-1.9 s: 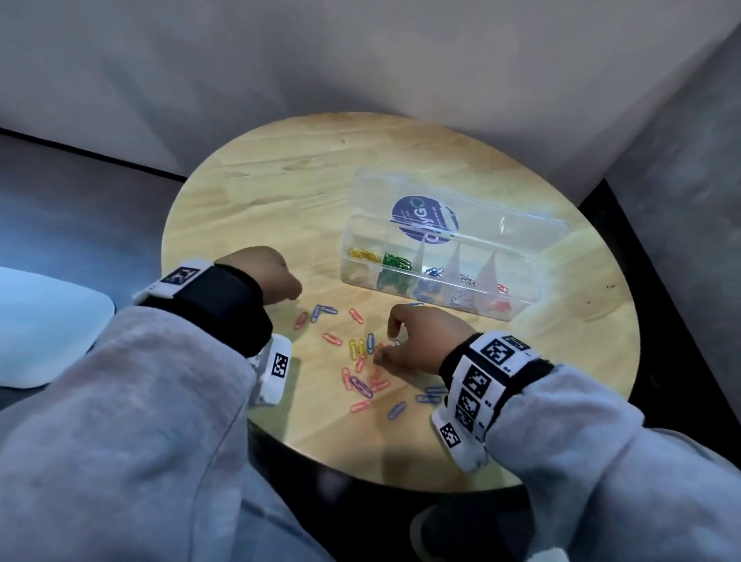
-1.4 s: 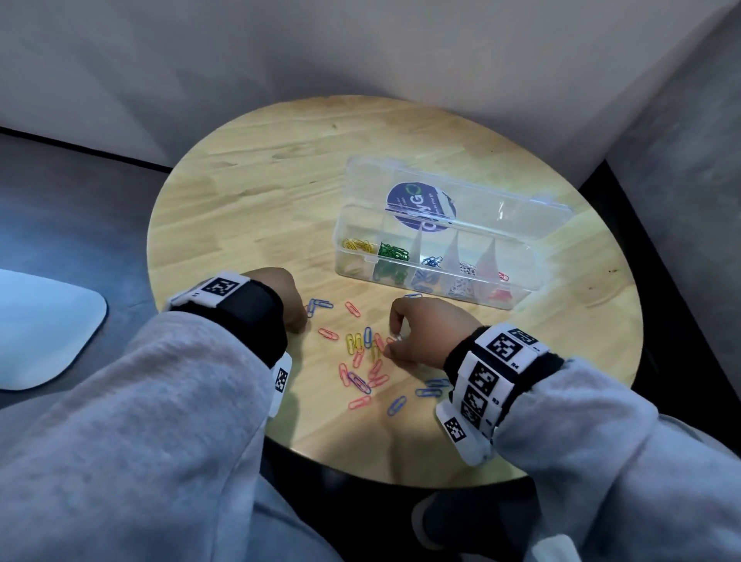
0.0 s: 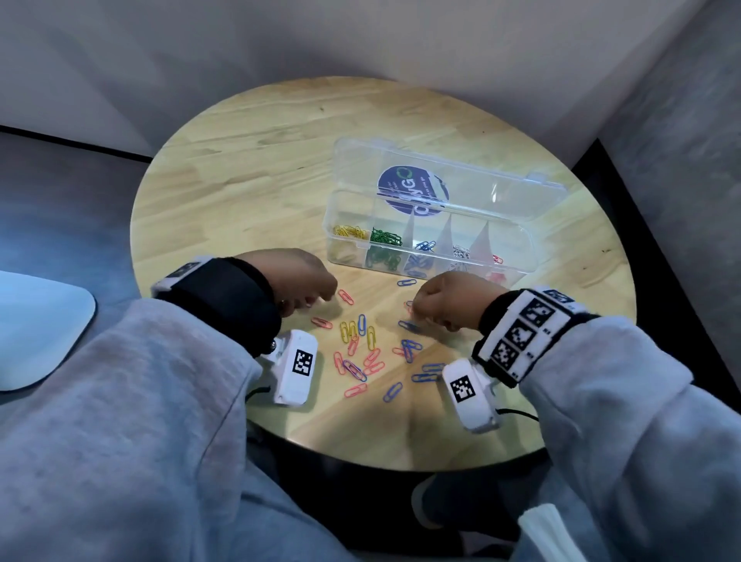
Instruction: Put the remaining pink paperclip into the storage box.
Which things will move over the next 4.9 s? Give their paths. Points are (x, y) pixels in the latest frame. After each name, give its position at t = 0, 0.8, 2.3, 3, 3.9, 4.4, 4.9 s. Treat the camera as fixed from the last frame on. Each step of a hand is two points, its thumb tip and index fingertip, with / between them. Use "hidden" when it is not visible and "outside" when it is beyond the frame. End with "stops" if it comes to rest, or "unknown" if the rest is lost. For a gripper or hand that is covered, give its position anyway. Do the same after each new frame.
pink paperclip: (399, 351) (399, 351) (399, 351) (399, 351) (421, 322) (427, 325) hidden
left hand: (328, 292)/(329, 293) (326, 327)/(316, 323) (337, 259)/(356, 266) (342, 302)/(346, 300) (343, 279)/(363, 289) (345, 324)/(344, 323) (338, 356)/(356, 340)
right hand: (415, 317)/(425, 323) (415, 305)/(412, 302) (419, 314)/(428, 310) (412, 322)/(420, 321) (411, 312)/(420, 309) (404, 310)/(402, 310) (355, 387)/(354, 359)

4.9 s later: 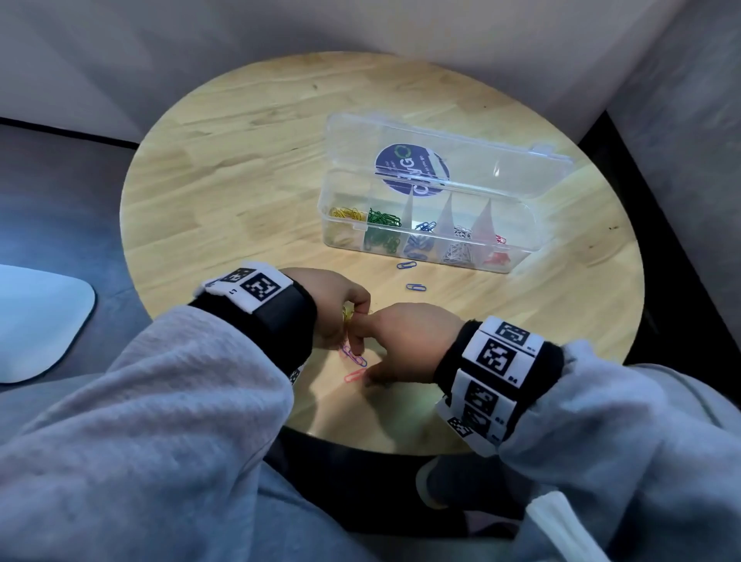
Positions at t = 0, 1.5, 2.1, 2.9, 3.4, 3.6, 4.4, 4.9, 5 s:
pink paperclip: (354, 375) (354, 375) (354, 375) (354, 375) (354, 375) (356, 373) (425, 294) (453, 297) (461, 296)
left hand: (337, 341)/(355, 325) (330, 281)/(341, 293) (367, 285)/(351, 289) (353, 338)/(361, 320) (344, 338)/(351, 330) (338, 324)/(346, 322) (338, 324)/(338, 320) (338, 323)/(335, 315) (340, 318)/(337, 314)
right hand: (355, 372)/(353, 343) (399, 326)/(414, 323) (396, 321)/(400, 319) (417, 304)/(408, 308) (377, 368)/(372, 358) (367, 379)/(351, 368) (434, 304)/(436, 299) (455, 311)/(466, 304) (464, 311)/(479, 303)

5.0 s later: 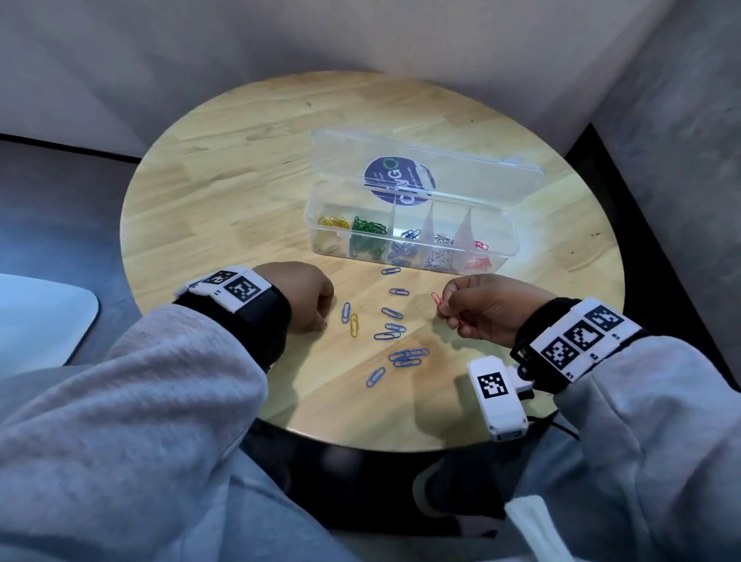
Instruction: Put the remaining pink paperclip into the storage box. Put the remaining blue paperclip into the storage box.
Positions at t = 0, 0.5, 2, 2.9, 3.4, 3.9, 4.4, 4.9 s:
pink paperclip: (438, 299) (489, 244) hidden hidden hidden hidden hidden hidden
yellow paperclip: (354, 326) (354, 326) (354, 326) hidden hidden (349, 207) hidden hidden
small bunch of yellow paperclips: (320, 316) (320, 316) (320, 316) (334, 290) (343, 275) (330, 210) hidden hidden
left hand: (325, 321)/(321, 317) (362, 285)/(357, 288) (357, 222)/(350, 227) (325, 329)/(305, 324) (323, 284)/(327, 284) (327, 201)/(325, 193) (270, 263)/(287, 262) (303, 293)/(304, 287)
right hand: (442, 313)/(454, 305) (490, 272)/(482, 256) (473, 260)/(477, 261) (379, 320)/(360, 322) (402, 277)/(401, 284) (361, 205)/(347, 197) (405, 286)/(381, 270) (415, 298)/(394, 291)

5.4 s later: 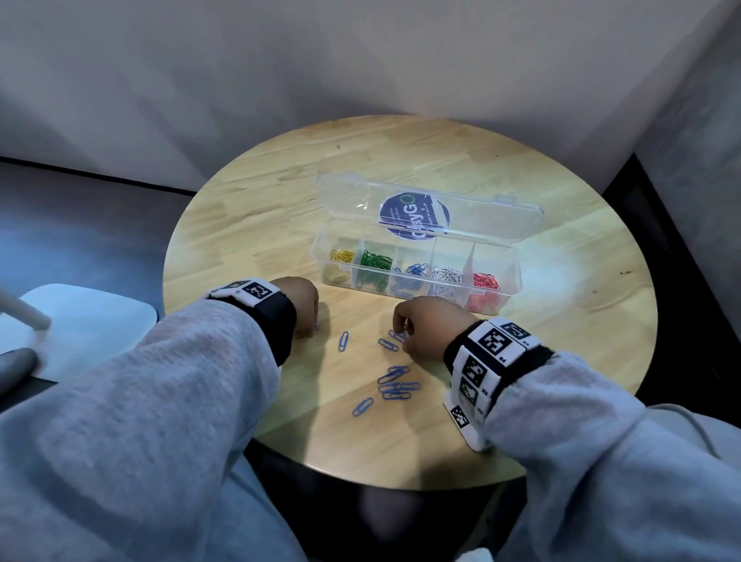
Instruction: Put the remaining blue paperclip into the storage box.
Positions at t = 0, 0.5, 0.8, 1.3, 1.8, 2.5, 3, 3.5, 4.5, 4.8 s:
bunch of blue paperclips: (397, 389) (397, 389) (397, 389) (397, 389) (397, 389) (399, 376) (438, 314) (475, 333) hidden hidden
blue paperclip: (397, 336) (398, 330) (410, 345) (454, 311) hidden hidden hidden hidden hidden hidden
blue paperclip: (316, 328) (318, 329) (317, 330) (332, 325) hidden hidden hidden hidden hidden hidden
left hand: (313, 328)/(307, 323) (313, 330)/(305, 324) (315, 334)/(300, 327) (321, 334)/(329, 329) (347, 341)/(333, 345) (354, 353)/(354, 351) (373, 358)/(373, 344) (369, 418)/(356, 395) (392, 369)/(380, 336) (401, 369)/(384, 345)
right hand: (407, 337)/(397, 324) (406, 323)/(407, 320) (424, 347)/(426, 349) (453, 320)/(442, 310) (406, 396)/(407, 365) (405, 377)/(406, 378) (441, 324)/(435, 317) (445, 319)/(458, 314) (425, 387)/(439, 378) (414, 391)/(423, 380)

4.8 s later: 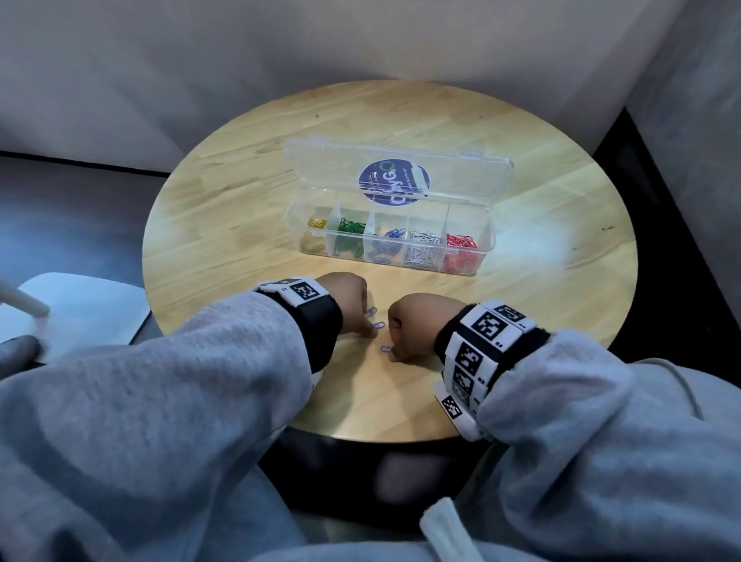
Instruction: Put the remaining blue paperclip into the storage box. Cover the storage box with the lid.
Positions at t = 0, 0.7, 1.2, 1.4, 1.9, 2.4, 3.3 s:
clear plastic storage box lid: (398, 170) (398, 170) (398, 170) (398, 170) (398, 170) (398, 170) (388, 216)
blue paperclip: (388, 349) (409, 328) (419, 307) (418, 288) (417, 206) hidden hidden
left hand: (377, 331)/(361, 310) (383, 326)/(369, 317) (373, 321)/(364, 325) (375, 260)/(366, 269) (398, 208)/(391, 205) (341, 170)/(348, 159) (298, 234)/(315, 214)
right hand: (390, 352)/(399, 341) (413, 334)/(421, 332) (418, 317)/(430, 312) (419, 299)/(430, 293) (419, 219)/(426, 214) (400, 213)/(391, 205) (466, 261)/(463, 233)

